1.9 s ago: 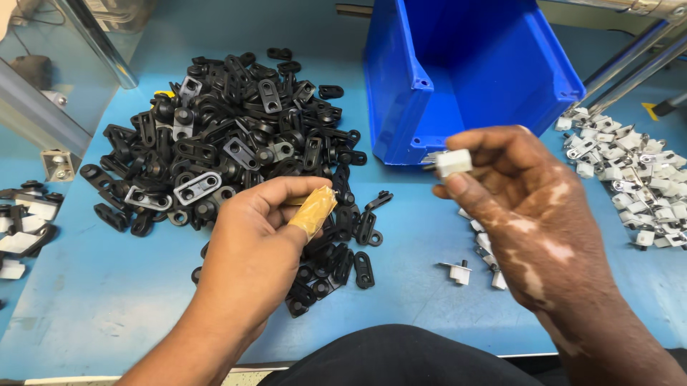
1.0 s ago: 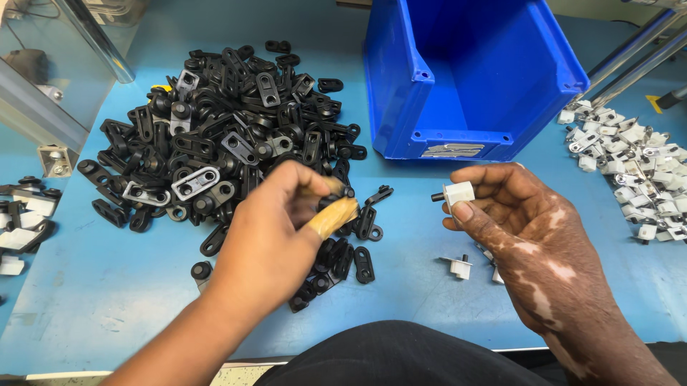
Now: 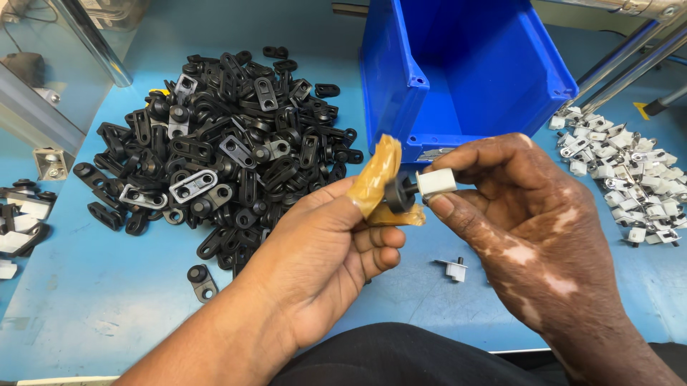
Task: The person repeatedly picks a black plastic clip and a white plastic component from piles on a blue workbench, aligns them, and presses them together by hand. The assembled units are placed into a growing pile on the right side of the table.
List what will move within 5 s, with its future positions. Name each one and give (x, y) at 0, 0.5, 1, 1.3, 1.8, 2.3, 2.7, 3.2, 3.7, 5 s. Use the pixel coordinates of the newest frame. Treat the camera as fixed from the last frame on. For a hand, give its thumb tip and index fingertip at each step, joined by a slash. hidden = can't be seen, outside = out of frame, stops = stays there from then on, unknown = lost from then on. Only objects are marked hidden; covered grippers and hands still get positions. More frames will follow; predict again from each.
white plastic switch component: (436, 182) (460, 154) (478, 127) (475, 152) (518, 141) (503, 160) (517, 156) (513, 156) (442, 179) (467, 189)
black oval plastic clip: (398, 192) (438, 199) (443, 175) (434, 182) (440, 184) (446, 186) (459, 158) hidden hidden (472, 162)
left hand: (376, 186)/(398, 193) (418, 169)/(423, 151) (430, 152)/(437, 104) (409, 168)/(428, 138) (427, 178)/(441, 124) (419, 179)/(427, 136) (431, 156)/(433, 116) (431, 159)/(426, 113) (430, 151)/(426, 95) (422, 179)/(430, 141)
right hand: (441, 203)/(443, 168) (452, 182)/(450, 147) (472, 172)/(487, 112) (461, 177)/(504, 126) (485, 159)/(537, 116) (465, 173)/(533, 132) (472, 168)/(498, 141) (467, 165)/(482, 142) (423, 193)/(454, 156) (437, 218)/(496, 167)

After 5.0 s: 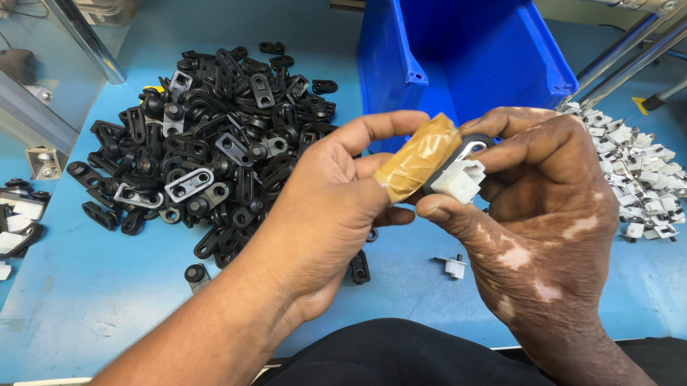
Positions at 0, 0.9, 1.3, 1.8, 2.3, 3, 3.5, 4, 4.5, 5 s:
white plastic switch component: (458, 180) (430, 153) (398, 172) hidden hidden hidden hidden hidden hidden hidden
black oval plastic clip: (464, 153) (443, 160) (417, 181) hidden hidden hidden hidden hidden hidden hidden
white plastic switch component: (454, 268) (454, 268) (454, 268) (452, 273) (438, 243) (455, 234) (452, 230) (419, 185) (403, 188) (420, 150)
black oval plastic clip: hidden hidden hidden hidden hidden hidden hidden (359, 200) (375, 184) (394, 165)
left hand: (415, 171)/(423, 134) (392, 176)/(419, 144) (387, 215)/(386, 164) (19, 233)/(9, 192) (159, 208)/(127, 175) (144, 204)/(135, 184) (173, 187)/(161, 168) (329, 184)/(351, 179) (349, 190)/(373, 201) (392, 188)/(395, 141)
right hand: (430, 209)/(487, 158) (445, 182)/(447, 144) (420, 209)/(416, 169) (433, 294)/(432, 260) (444, 250)/(440, 225) (446, 237)/(447, 233) (447, 231)/(452, 234) (421, 204)/(421, 176) (416, 206)/(407, 167) (426, 173)/(420, 144)

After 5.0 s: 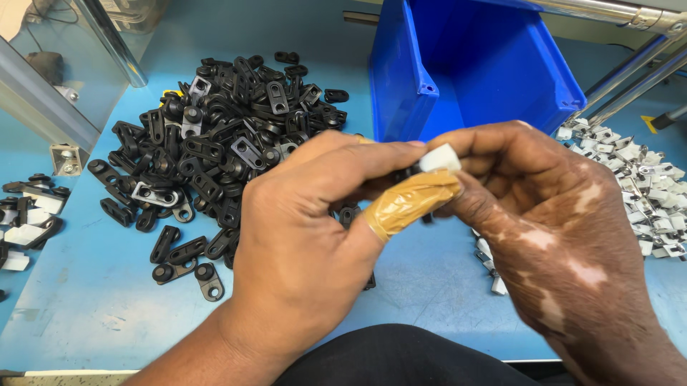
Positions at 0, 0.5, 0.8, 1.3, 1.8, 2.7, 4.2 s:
white plastic switch component: (439, 161) (451, 162) (466, 173) (485, 173) (497, 175) (547, 179) (457, 194)
black oval plastic clip: (411, 174) (424, 193) (429, 212) (450, 182) (467, 177) (480, 173) (463, 158)
left hand: (410, 196)/(415, 151) (399, 185)/(412, 156) (420, 178)/(431, 138) (428, 173)/(432, 147) (430, 185)/(427, 140) (433, 181)/(416, 115) (444, 144)/(437, 108)
right hand: (442, 183)/(436, 155) (443, 192)/(468, 142) (447, 200)/(487, 154) (456, 191)/(506, 155) (462, 188)/(523, 137) (499, 187)/(505, 169) (445, 216)/(485, 172)

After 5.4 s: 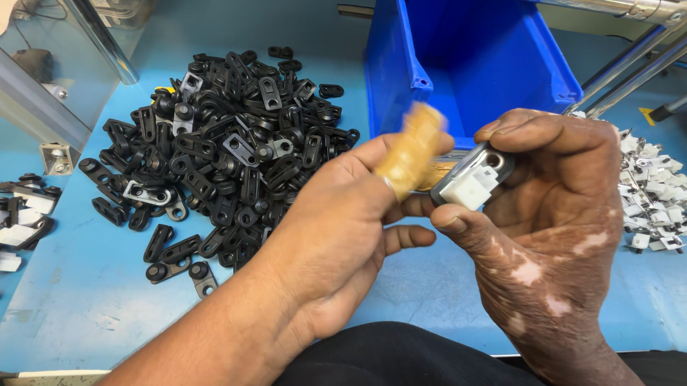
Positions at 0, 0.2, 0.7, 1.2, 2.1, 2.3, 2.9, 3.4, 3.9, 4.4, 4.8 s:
white plastic switch component: (471, 183) (471, 185) (180, 184) hidden hidden hidden hidden hidden hidden hidden hidden
black oval plastic clip: (470, 172) (473, 165) (180, 169) hidden hidden hidden hidden hidden hidden hidden hidden
white plastic switch component: hidden hidden hidden hidden (431, 192) (414, 193) (425, 181) (427, 180) (441, 161) (446, 182) (466, 170)
black oval plastic clip: hidden hidden hidden hidden hidden (366, 179) (395, 202) (408, 187) (422, 195) (411, 207) (431, 185)
small bunch of white components: hidden hidden (485, 246) (415, 224) (434, 252) stops
left hand: (422, 147)/(447, 158) (432, 166)/(450, 158) (161, 185)/(164, 163) (75, 241)/(64, 225) (275, 184)/(279, 159) (351, 175)/(367, 155) (374, 181)/(392, 176) (390, 180)/(404, 182) (411, 186)/(413, 119) (400, 189)/(414, 138) (397, 184)/(413, 142)
right hand: (438, 217)/(515, 152) (437, 213)/(504, 143) (471, 212)/(519, 191) (397, 229)/(400, 203) (423, 198)/(418, 186) (405, 206)/(414, 171) (424, 198)/(416, 168) (435, 194)/(428, 167) (438, 188)/(449, 138) (433, 203)/(467, 164) (440, 187)/(478, 149)

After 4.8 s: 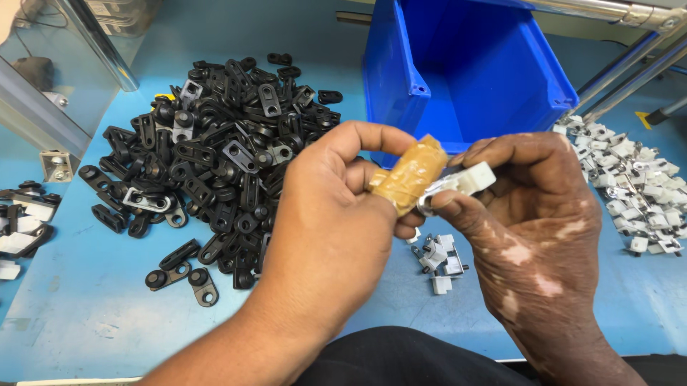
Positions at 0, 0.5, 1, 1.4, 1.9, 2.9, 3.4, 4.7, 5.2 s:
white plastic switch component: (469, 180) (488, 173) (499, 176) (485, 177) (484, 180) (443, 192) (443, 202) (416, 184) (427, 179)
black oval plastic clip: (435, 195) (459, 173) hidden hidden hidden (431, 170) (447, 187) (421, 190) (431, 185)
left hand: (400, 194)/(415, 151) (420, 175)/(423, 144) (438, 165)/(434, 135) (424, 179)/(422, 132) (414, 178)/(411, 137) (414, 159)/(415, 133) (409, 176)/(422, 160) (373, 154)/(413, 173) (425, 220)/(422, 169)
right hand: (444, 197)/(481, 159) (453, 188)/(493, 148) (455, 188)/(475, 169) (446, 197)/(474, 158) (448, 188)/(467, 162) (424, 214)/(467, 182) (414, 235)/(474, 189) (429, 209)/(426, 169) (444, 208)/(448, 166)

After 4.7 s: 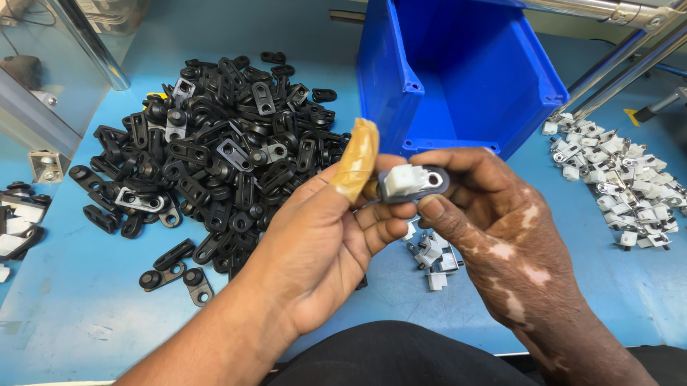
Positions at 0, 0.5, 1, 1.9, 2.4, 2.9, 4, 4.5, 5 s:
white plastic switch component: (409, 180) (420, 175) (408, 184) (395, 199) (108, 179) hidden hidden hidden hidden
black oval plastic clip: (414, 186) (424, 180) (413, 188) (403, 204) hidden hidden hidden hidden hidden
left hand: (367, 150)/(406, 169) (418, 215)/(415, 165) (408, 217)/(397, 168) (406, 228)/(402, 191) (115, 203)/(104, 179) (18, 240)/outside (89, 237)/(73, 215) (101, 270)/(82, 248) (203, 295)/(181, 257)
right hand: (422, 205)/(419, 165) (437, 203)/(440, 162) (422, 213)/(425, 177) (411, 234)/(413, 195) (439, 225)/(448, 203) (473, 245)/(475, 241) (386, 257)/(408, 242) (387, 260)/(407, 244) (389, 265)/(409, 246)

